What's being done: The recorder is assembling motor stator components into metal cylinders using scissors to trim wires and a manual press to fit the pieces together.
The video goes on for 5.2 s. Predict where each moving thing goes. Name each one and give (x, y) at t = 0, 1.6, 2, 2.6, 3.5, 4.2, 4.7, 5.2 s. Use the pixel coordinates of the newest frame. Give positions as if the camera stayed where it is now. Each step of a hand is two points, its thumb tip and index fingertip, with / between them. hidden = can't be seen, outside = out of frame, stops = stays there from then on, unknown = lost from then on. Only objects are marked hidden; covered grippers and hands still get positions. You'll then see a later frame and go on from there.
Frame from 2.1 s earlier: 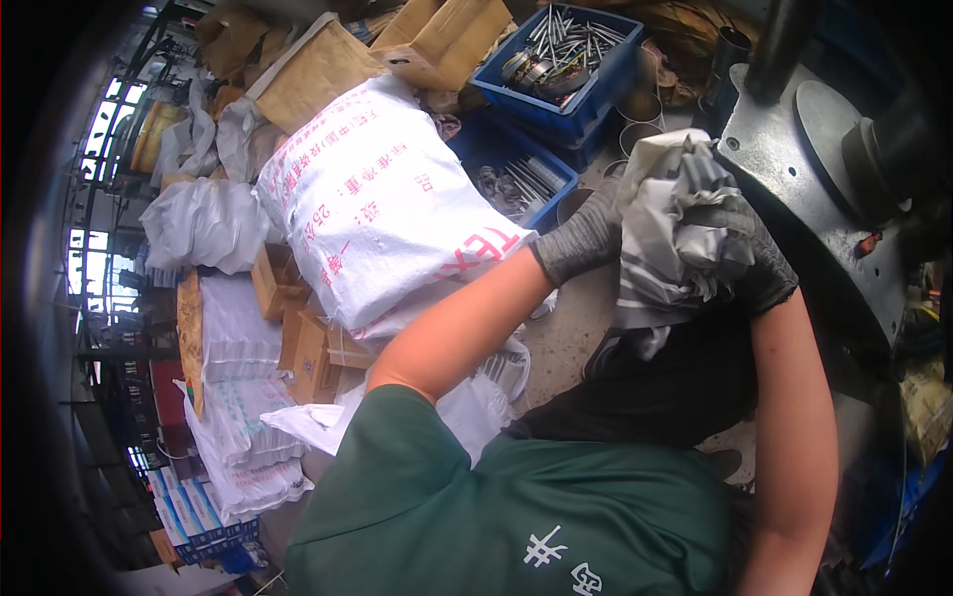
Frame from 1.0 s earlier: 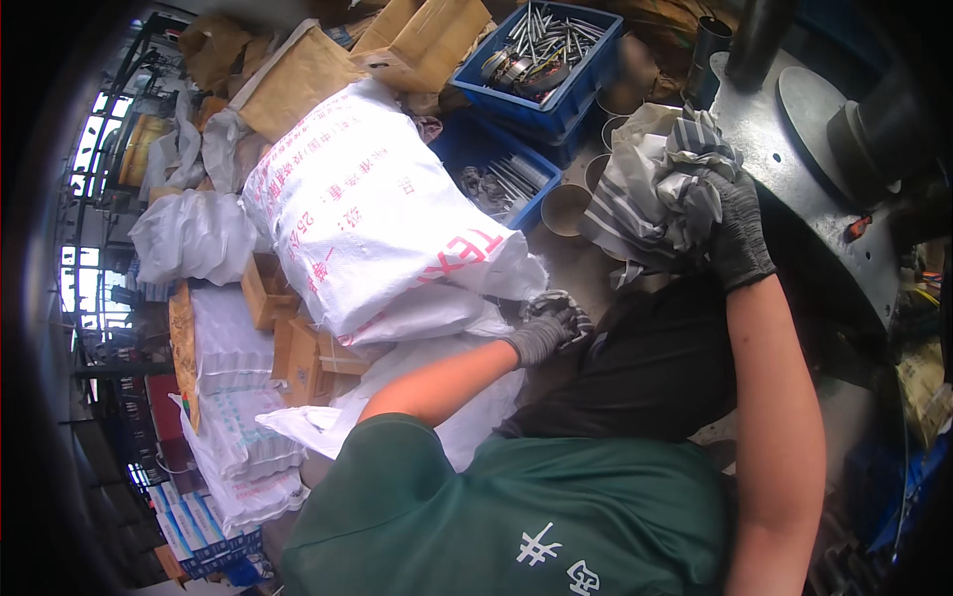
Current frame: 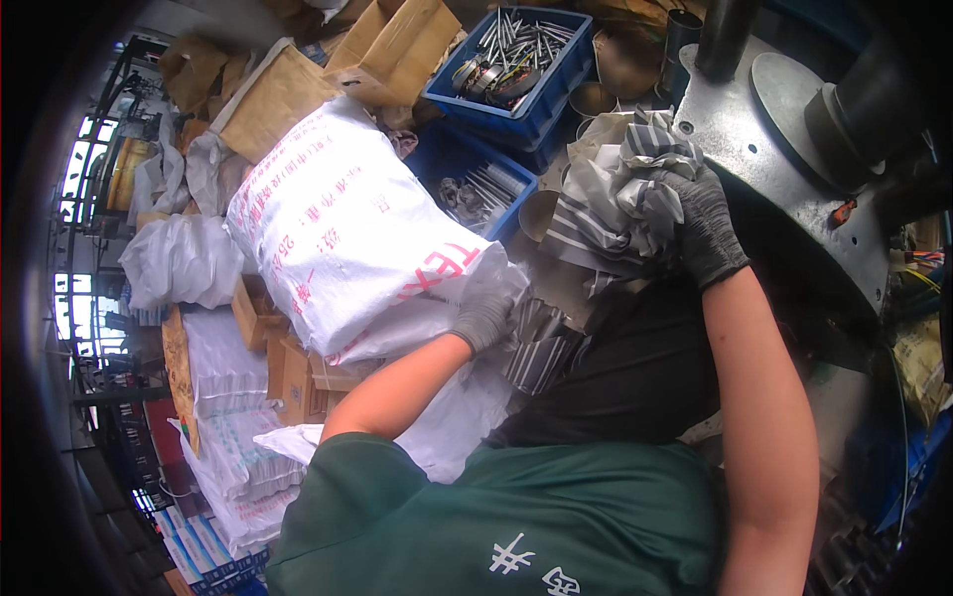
crumpled striped wrapping paper bundle: (622, 194) (618, 237) (622, 211) (614, 208) (594, 215) (610, 216) (595, 215) (597, 217)
limp white woven sack: (439, 420) (439, 420) (439, 420) (394, 411) (420, 415) stops
steel cylinder sleeve: (536, 355) (540, 270) stops
steel cylinder sleeve: hidden hidden hidden hidden (512, 373) (538, 362) (526, 371) (541, 341)
left hand: (509, 319)/(505, 308) (601, 215)/(597, 165) (539, 345)/(540, 346) (462, 362)/(451, 349) (508, 388)/(520, 375) (546, 379)/(542, 363) (537, 361)/(541, 348) (534, 385)/(551, 370)
right hand: (640, 174)/(636, 156) (632, 243)/(609, 210) (644, 200)/(632, 182) (639, 170)/(633, 165) (618, 183)/(613, 172) (635, 172)/(622, 167) (622, 180)/(614, 174) (619, 194)/(614, 183)

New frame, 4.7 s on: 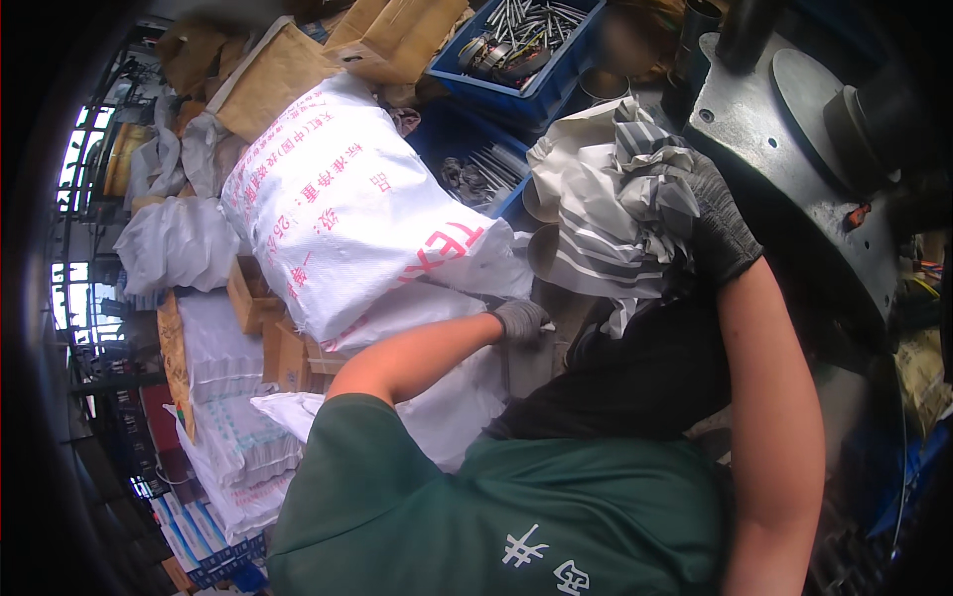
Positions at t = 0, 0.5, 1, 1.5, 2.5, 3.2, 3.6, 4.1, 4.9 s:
crumpled striped wrapping paper bundle: (610, 201) (613, 203) (617, 197) (736, 163) (701, 150) (670, 209) (679, 178) (674, 179) (662, 182)
limp white woven sack: (439, 410) (439, 410) (439, 410) (439, 410) (439, 410) (439, 410) (407, 400) (415, 397) (433, 413)
steel cylinder sleeve: (529, 358) (545, 327) (540, 330) (537, 212) hidden (600, 94) stops
left hand: (541, 347)/(545, 334) (537, 372)/(554, 357) (505, 311)/(506, 293) (505, 181)/(507, 165) (623, 111)/(641, 91) (602, 269)/(608, 264) (498, 425)/(490, 418) (506, 416)/(505, 411) (540, 361)/(550, 347)
right hand: (641, 167)/(632, 160) (637, 181)/(631, 169) (643, 181)/(632, 166) (736, 155)/(706, 140) (767, 157)/(739, 135) (723, 183)/(698, 172) (712, 161)/(687, 152) (703, 170)/(687, 153) (715, 156)/(689, 140)

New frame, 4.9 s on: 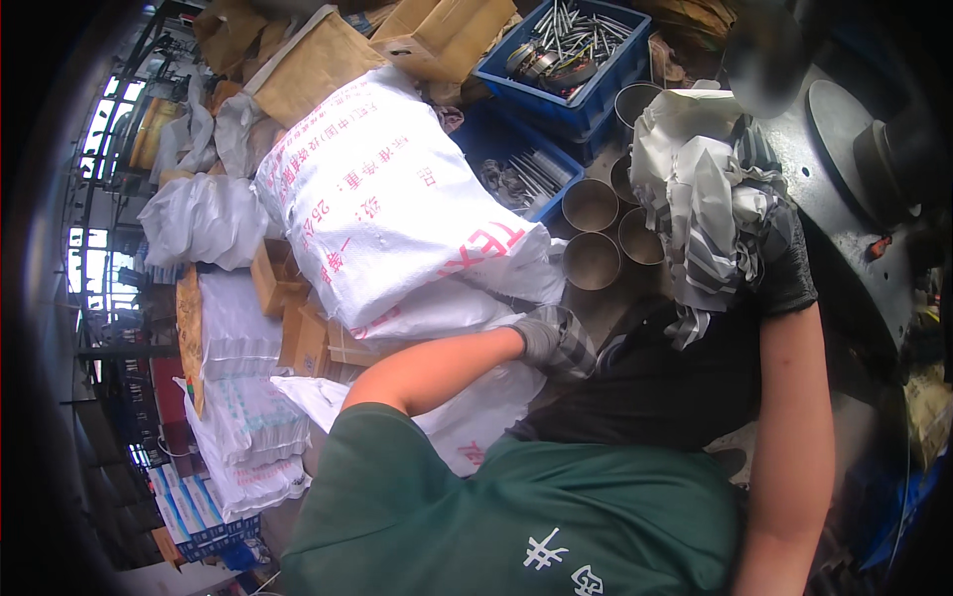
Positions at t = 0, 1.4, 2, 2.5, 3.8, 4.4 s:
crumpled striped wrapping paper bundle: (703, 201) (736, 180) (757, 193) (720, 225) (728, 208) (697, 201)
limp white woven sack: (454, 410) (423, 382) (454, 403) (454, 403) (393, 420) (401, 420)
steel cylinder sleeve: (563, 343) hidden (611, 182) (623, 198) (608, 175) (608, 175)
left hand: (566, 367)/(575, 354) (554, 399)/(562, 384) (599, 235)/(600, 211) (614, 186)/(631, 123) (465, 456)/(463, 453) (513, 377)/(509, 373)
right hand: (754, 181)/(730, 163) (757, 195)/(746, 161) (792, 186)/(770, 162) (776, 215)/(755, 187) (742, 173)/(718, 137) (708, 155)/(684, 120)

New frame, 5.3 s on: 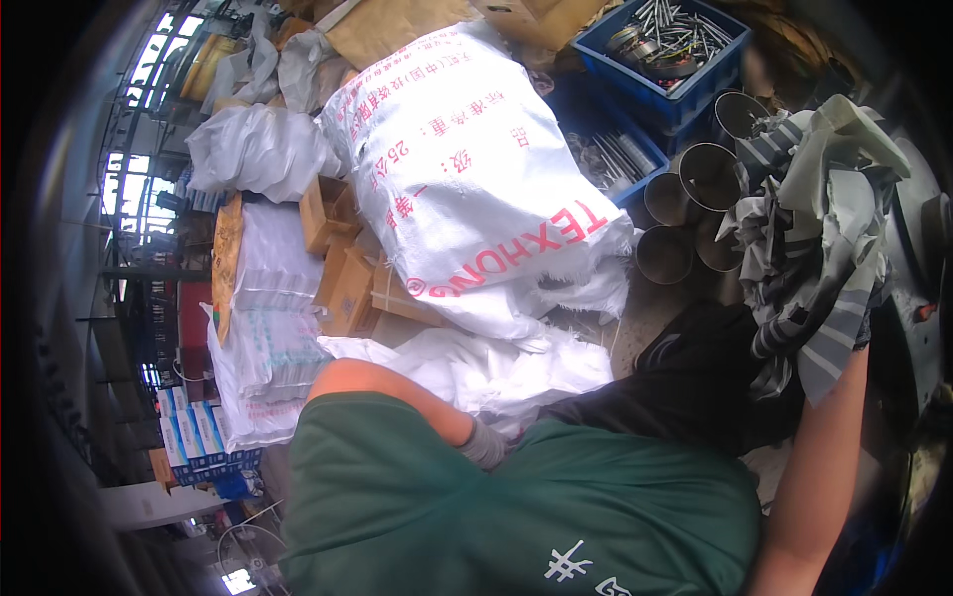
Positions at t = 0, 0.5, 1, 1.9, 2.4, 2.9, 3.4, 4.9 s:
crumpled striped wrapping paper bundle: (816, 238) (819, 232) (823, 236) (804, 229) (803, 224) (802, 227) (810, 228) (816, 234)
limp white woven sack: (476, 375) (463, 368) (459, 379) (453, 379) (328, 389) (391, 347) stops
steel cylinder sleeve: hidden hidden hidden hidden hidden (504, 407) (586, 324) (581, 358)
left hand: (517, 425)/(525, 416) (508, 403)/(517, 392) (488, 405)/(492, 393) (464, 418)/(476, 406) (345, 427)/(360, 416) (491, 430)/(505, 413) (566, 329)/(577, 305) (582, 338)/(570, 330)
right hand: (811, 203)/(801, 169) (812, 229)/(804, 196) (804, 233)/(797, 203) (849, 227)/(812, 193) (840, 227)/(814, 192) (831, 239)/(831, 205) (803, 234)/(817, 202) (847, 257)/(840, 213)

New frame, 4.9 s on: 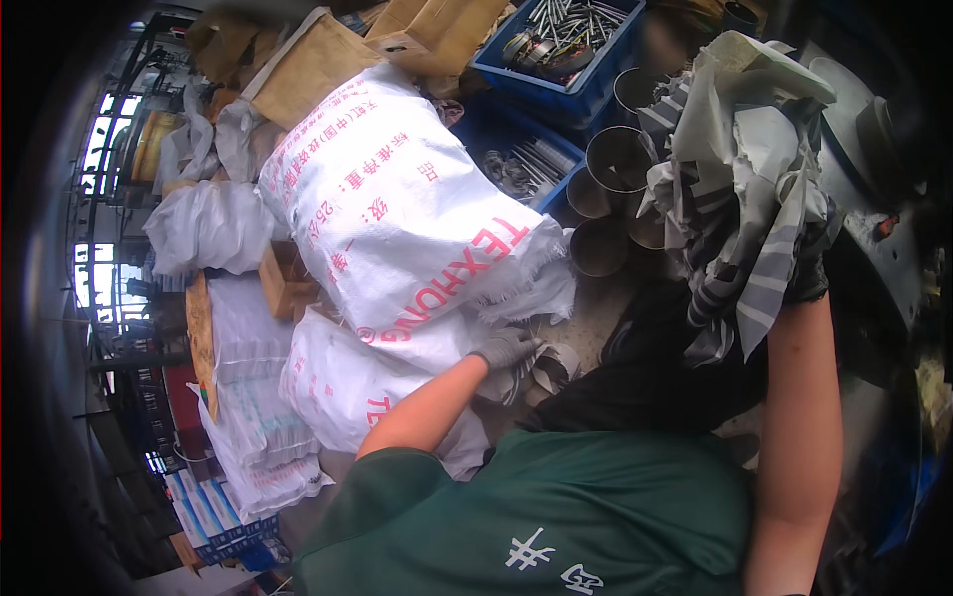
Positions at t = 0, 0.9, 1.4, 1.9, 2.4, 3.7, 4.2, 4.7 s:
crumpled striped wrapping paper bundle: (740, 186) (730, 187) (734, 189) (639, 252) (618, 269) (344, 235) (478, 202) (347, 186)
large full white woven sack: (405, 216) (405, 216) (405, 216) (405, 216) (405, 216) (369, 143) (375, 191) (338, 198)
steel cylinder sleeve: (548, 367) (574, 333) (590, 310) (567, 336) hidden hidden hidden hidden
left hand: (542, 348)/(531, 343) (529, 402)/(540, 388) (568, 327)/(569, 314) (562, 229)/(585, 199) (623, 270)/(601, 215) (371, 251)/(365, 201) (439, 171)/(443, 175) (326, 181)/(308, 176)
right hand: (778, 199)/(762, 157) (734, 191)/(724, 166) (776, 179)/(731, 164) (670, 197)/(653, 153) (622, 244)/(620, 204) (475, 160)/(488, 160) (487, 121)/(491, 136) (463, 155)/(483, 160)

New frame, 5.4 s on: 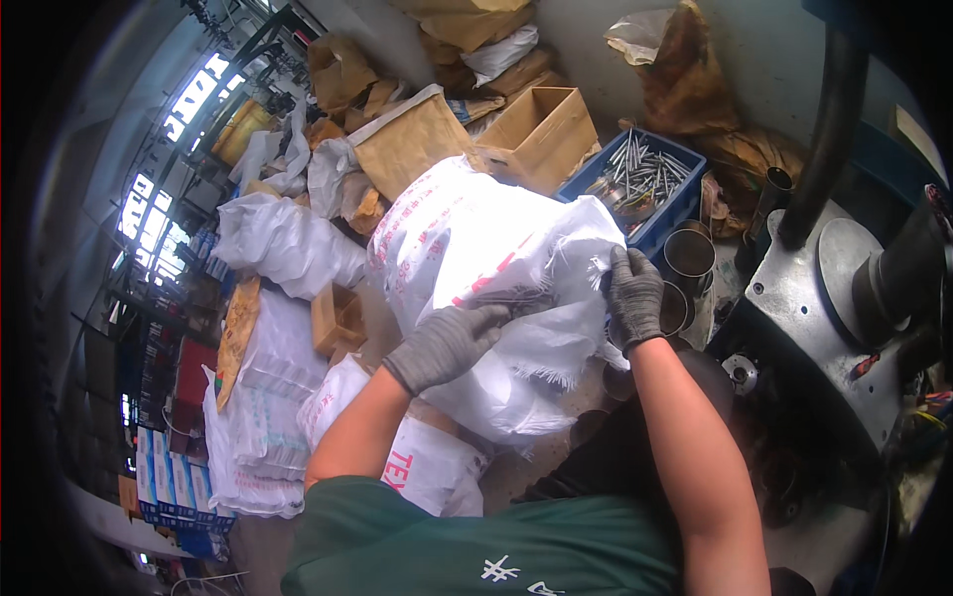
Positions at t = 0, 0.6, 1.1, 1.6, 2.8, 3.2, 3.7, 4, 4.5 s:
large full white woven sack: (484, 283) (487, 292) (493, 267) (502, 268) (553, 391) stops
steel cylinder sleeve: (670, 308) (670, 308) (670, 308) (670, 308) (689, 265) (918, 202) hidden hidden hidden
left hand: (495, 332)/(497, 307) (553, 302)/(549, 277) (567, 290)/(568, 276) (589, 286)/(587, 260) (647, 288)/(637, 277) (883, 216)/(876, 210) (916, 196)/(914, 159) unknown
right hand: (613, 249)/(607, 263) (595, 274)/(588, 285) (752, 376)/(762, 343) (804, 541)/(813, 534) unknown

